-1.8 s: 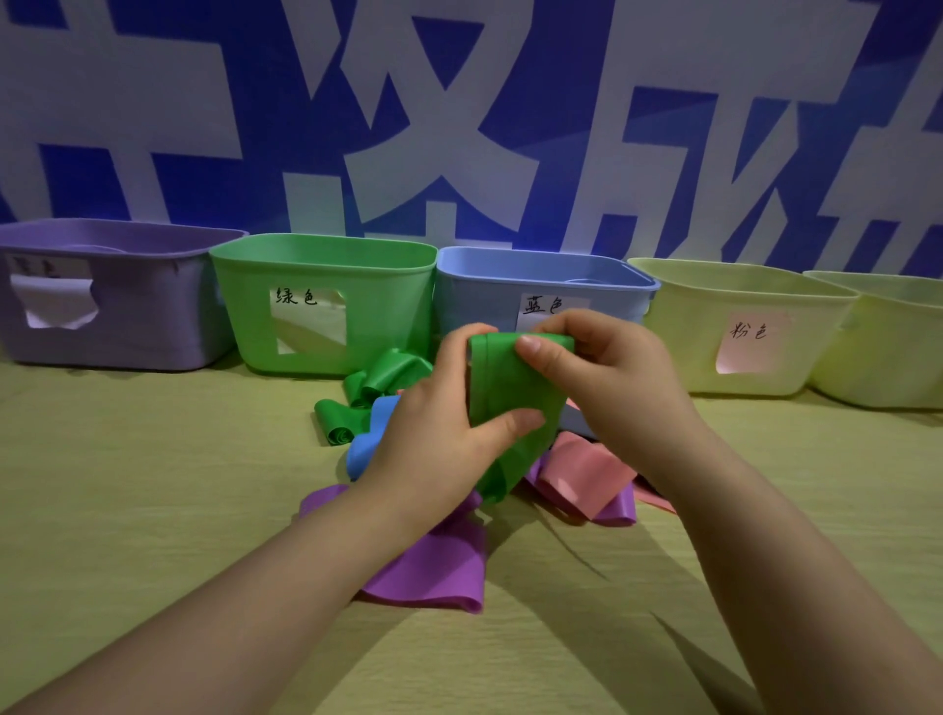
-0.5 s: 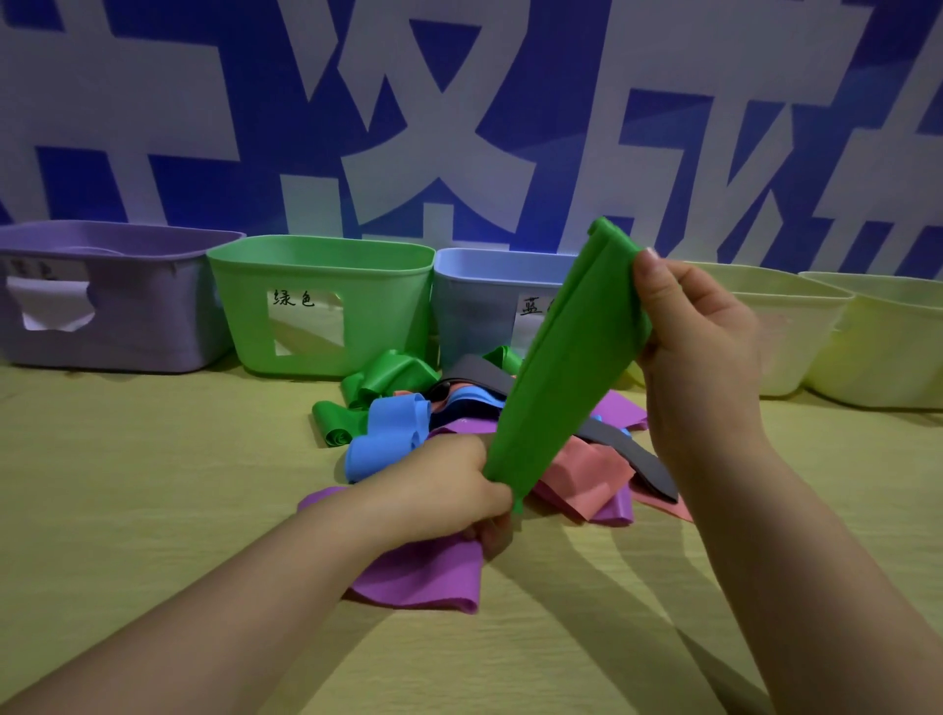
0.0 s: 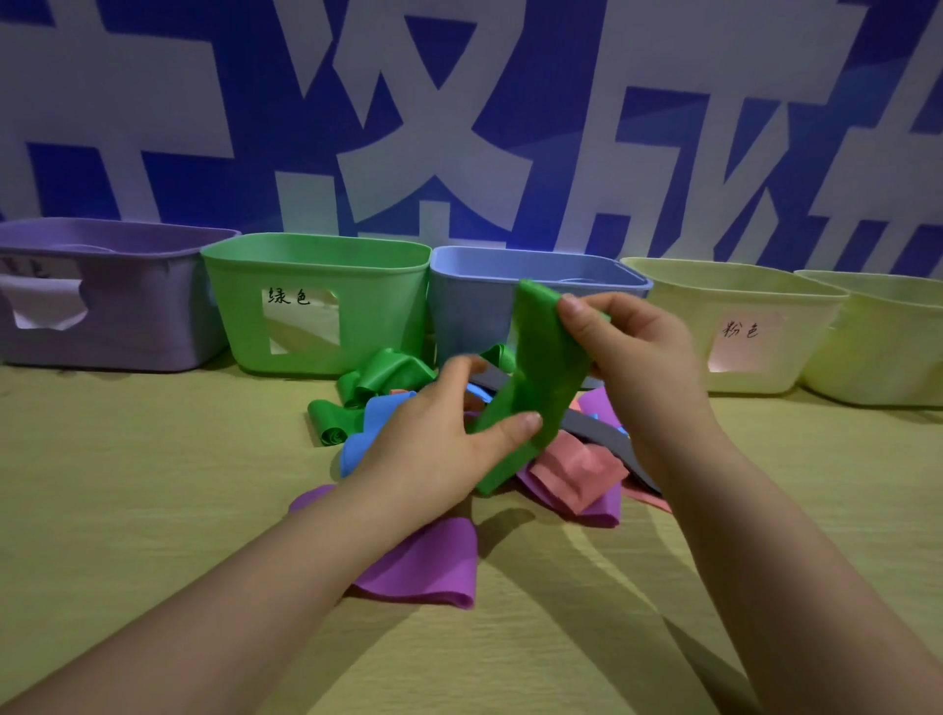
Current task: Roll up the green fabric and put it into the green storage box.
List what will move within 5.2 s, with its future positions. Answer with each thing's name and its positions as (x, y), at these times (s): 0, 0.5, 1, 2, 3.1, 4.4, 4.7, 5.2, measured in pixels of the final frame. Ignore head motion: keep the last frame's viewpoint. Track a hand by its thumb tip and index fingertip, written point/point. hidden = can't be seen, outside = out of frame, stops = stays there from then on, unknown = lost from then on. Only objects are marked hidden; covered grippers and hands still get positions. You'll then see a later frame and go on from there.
green fabric band: (538, 376) (505, 417) (494, 429) (502, 420) (504, 423) (502, 411) (493, 395) (487, 373)
left hand: (537, 413)/(495, 352) (521, 373)/(515, 303) (497, 359)/(493, 356) (500, 365)/(500, 358) (484, 355)/(486, 379) (521, 386)/(502, 359) (509, 371)/(497, 353) (516, 392)/(494, 337)
right hand: (556, 300)/(552, 319) (501, 337)/(505, 375) (471, 376)/(483, 356) (485, 370)/(490, 353) (482, 384)/(493, 354) (496, 357)/(500, 368) (491, 372)/(493, 356) (498, 357)/(504, 350)

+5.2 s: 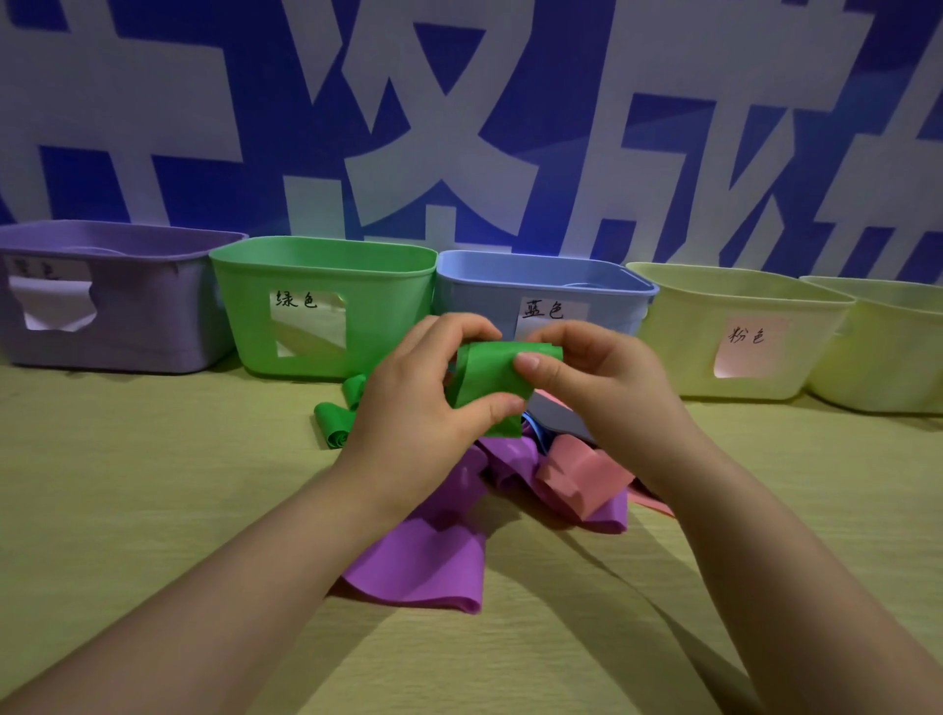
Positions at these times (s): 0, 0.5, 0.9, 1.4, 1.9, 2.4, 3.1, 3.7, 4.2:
green fabric band: (495, 377) (497, 363) (488, 367) (497, 390) (477, 386) (494, 379) (341, 279) (331, 248) hidden
left hand: (524, 397)/(502, 342) (509, 379)/(490, 359) (528, 391)/(499, 353) (551, 414)/(495, 379) (541, 401)/(466, 384) (516, 396)/(514, 360) (332, 292)/(339, 265) (309, 243)/(327, 222) (314, 237)/(327, 232)
right hand: (507, 362)/(513, 355) (492, 379)/(505, 343) (514, 352)/(510, 382) (508, 342)/(505, 420) (507, 384)/(500, 383) (494, 381)/(509, 371) (341, 278)/(344, 259) (330, 246)/(338, 236) (360, 248)/(350, 253)

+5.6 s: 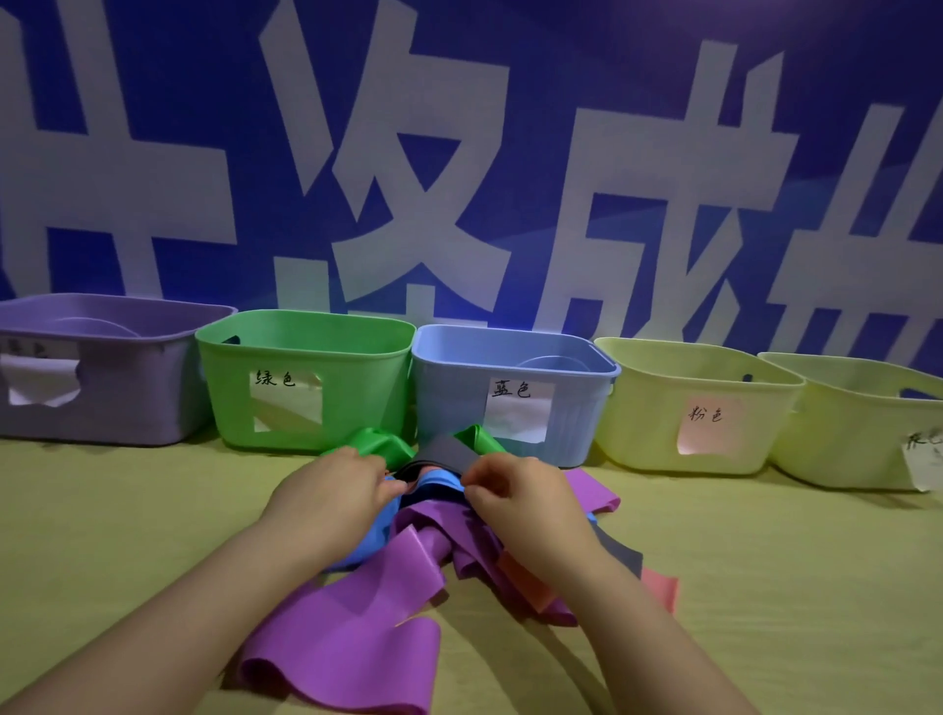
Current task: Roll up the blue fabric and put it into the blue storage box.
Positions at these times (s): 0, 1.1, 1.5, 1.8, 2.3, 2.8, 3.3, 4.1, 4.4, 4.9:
blue fabric band: (374, 531) (407, 492) (427, 471) (413, 508) (444, 490) (465, 449) (495, 437) (524, 439) (498, 482) (482, 515)
left hand: (403, 472)/(381, 480) (415, 524)/(429, 451) (458, 486)/(446, 435) (436, 471)/(432, 465) (455, 513)/(436, 445) (418, 478)/(411, 474) (402, 473)/(398, 469) (447, 414)/(475, 391) (490, 434)/(507, 399) (471, 474)/(475, 462)
right hand: (474, 484)/(454, 483) (394, 501)/(397, 470) (451, 485)/(438, 454) (462, 501)/(433, 472) (449, 474)/(453, 460) (525, 405)/(522, 379) (596, 388)/(601, 363) (565, 393)/(565, 365) (501, 432)/(492, 404) (484, 479)/(474, 460)

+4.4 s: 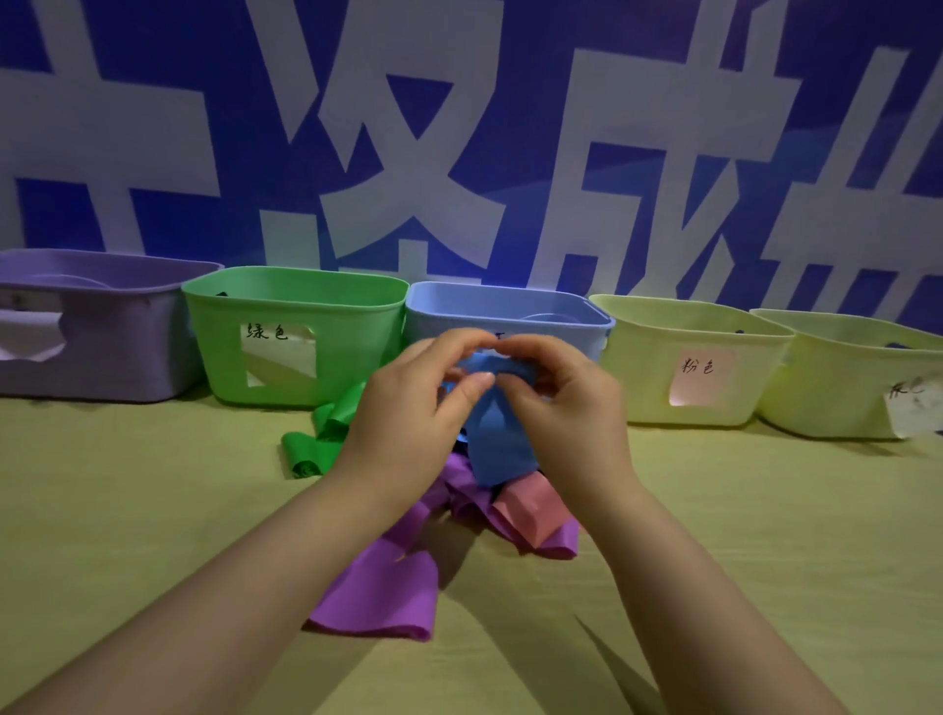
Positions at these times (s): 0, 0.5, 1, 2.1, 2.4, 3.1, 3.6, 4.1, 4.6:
blue fabric band: (497, 420) (481, 453) (490, 456) (489, 455) (487, 452) (494, 448) (502, 447) (490, 438) (491, 430)
left hand: (488, 372)/(506, 338) (469, 414)/(473, 403) (474, 411)/(474, 412) (487, 420)/(478, 422) (479, 414)/(466, 422) (491, 418)/(488, 418) (509, 433)/(504, 405) (488, 419)/(486, 423) (500, 432)/(490, 421)
right hand: (499, 374)/(490, 346) (482, 420)/(472, 400) (486, 414)/(485, 398) (488, 413)/(482, 421) (485, 429)/(487, 407) (498, 410)/(491, 419) (489, 424)/(496, 424) (481, 420)/(483, 406) (488, 417)/(489, 430)

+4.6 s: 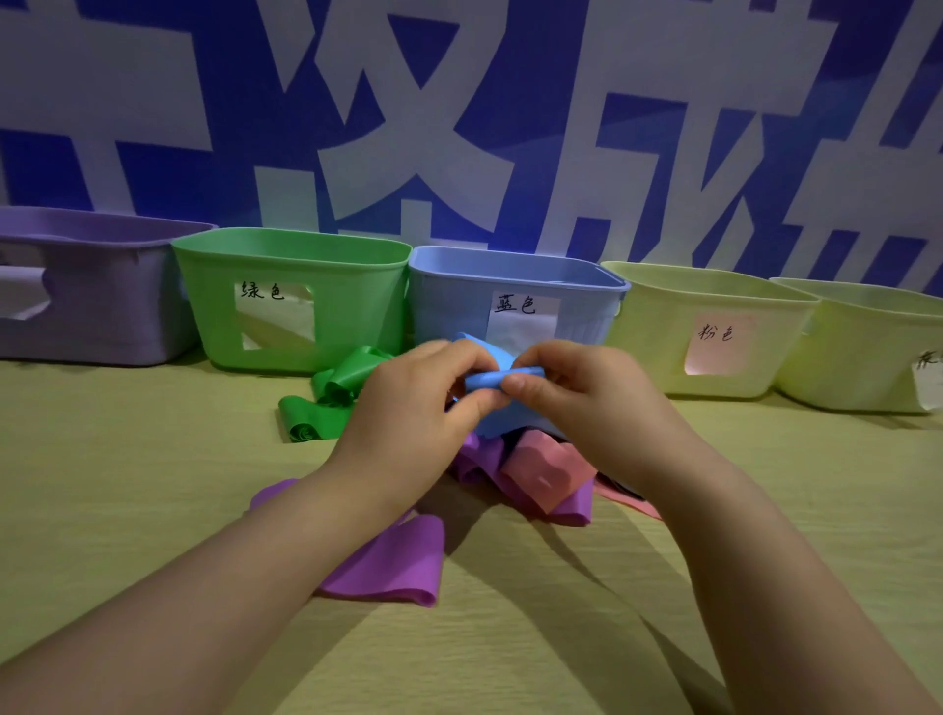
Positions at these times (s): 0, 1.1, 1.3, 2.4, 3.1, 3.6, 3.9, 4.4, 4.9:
blue fabric band: (501, 386) (502, 384) (502, 385) (500, 379) (501, 375) (504, 383) (505, 373) (503, 371) (491, 404)
left hand: (510, 387)/(499, 378) (510, 383)/(497, 368) (516, 378)/(488, 362) (495, 362)/(486, 358) (495, 366)/(489, 359) (498, 372)/(490, 353) (497, 369)/(488, 342) (497, 361)/(481, 357) (502, 377)/(493, 361)
right hand: (498, 372)/(499, 386) (488, 380)/(497, 370) (493, 372)/(496, 373) (497, 363)/(499, 352) (499, 373)/(506, 347) (511, 355)/(505, 375) (503, 374)/(513, 364) (502, 366)/(505, 356) (505, 348)/(498, 346)

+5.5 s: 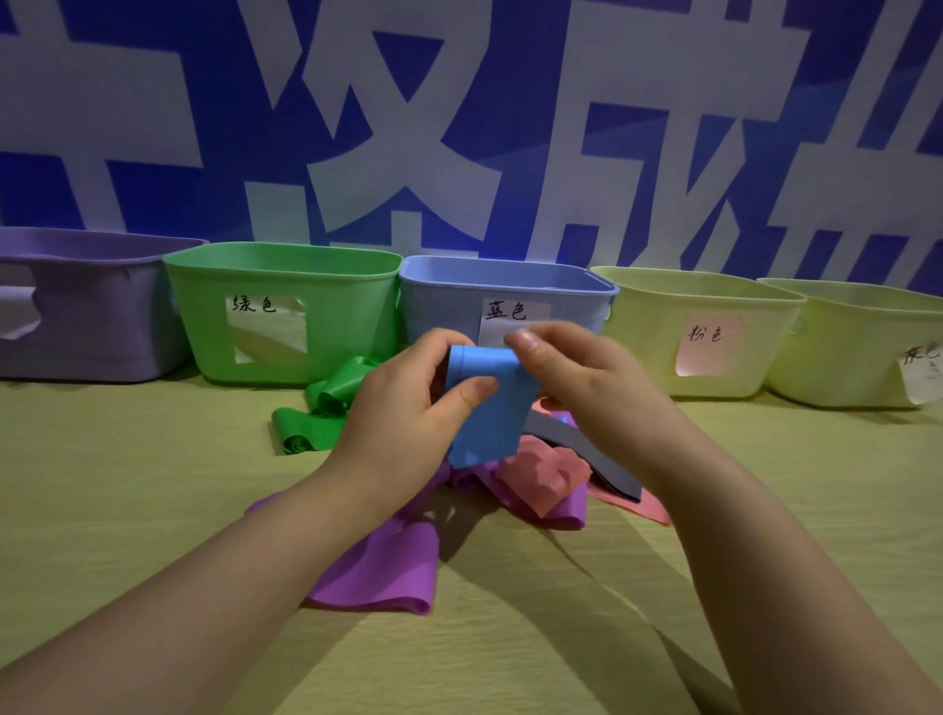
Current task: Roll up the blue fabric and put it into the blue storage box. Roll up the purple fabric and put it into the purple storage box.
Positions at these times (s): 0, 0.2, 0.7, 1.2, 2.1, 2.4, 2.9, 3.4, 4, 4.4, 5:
blue fabric band: (491, 398) (493, 398) (487, 382) (485, 382) (487, 383) (484, 368) (489, 374) (501, 365) (510, 316) (508, 253) hidden
left hand: (497, 375)/(482, 365) (489, 371)/(477, 368) (507, 384)/(497, 330) (514, 390)/(484, 364) (512, 404)/(495, 370) (504, 383)/(488, 376) (508, 377)/(491, 362) (478, 344)/(471, 378) (507, 319)/(502, 292) (494, 260)/(494, 245) (464, 266)/(466, 253)
right hand: (499, 336)/(491, 352) (488, 371)/(496, 362) (504, 341)/(499, 398) (498, 346)/(493, 373) (496, 360)/(493, 358) (490, 350)/(492, 348) (506, 332)/(492, 368) (489, 367)/(486, 344) (506, 333)/(518, 304) (515, 264)/(508, 237) (548, 255)/(529, 249)

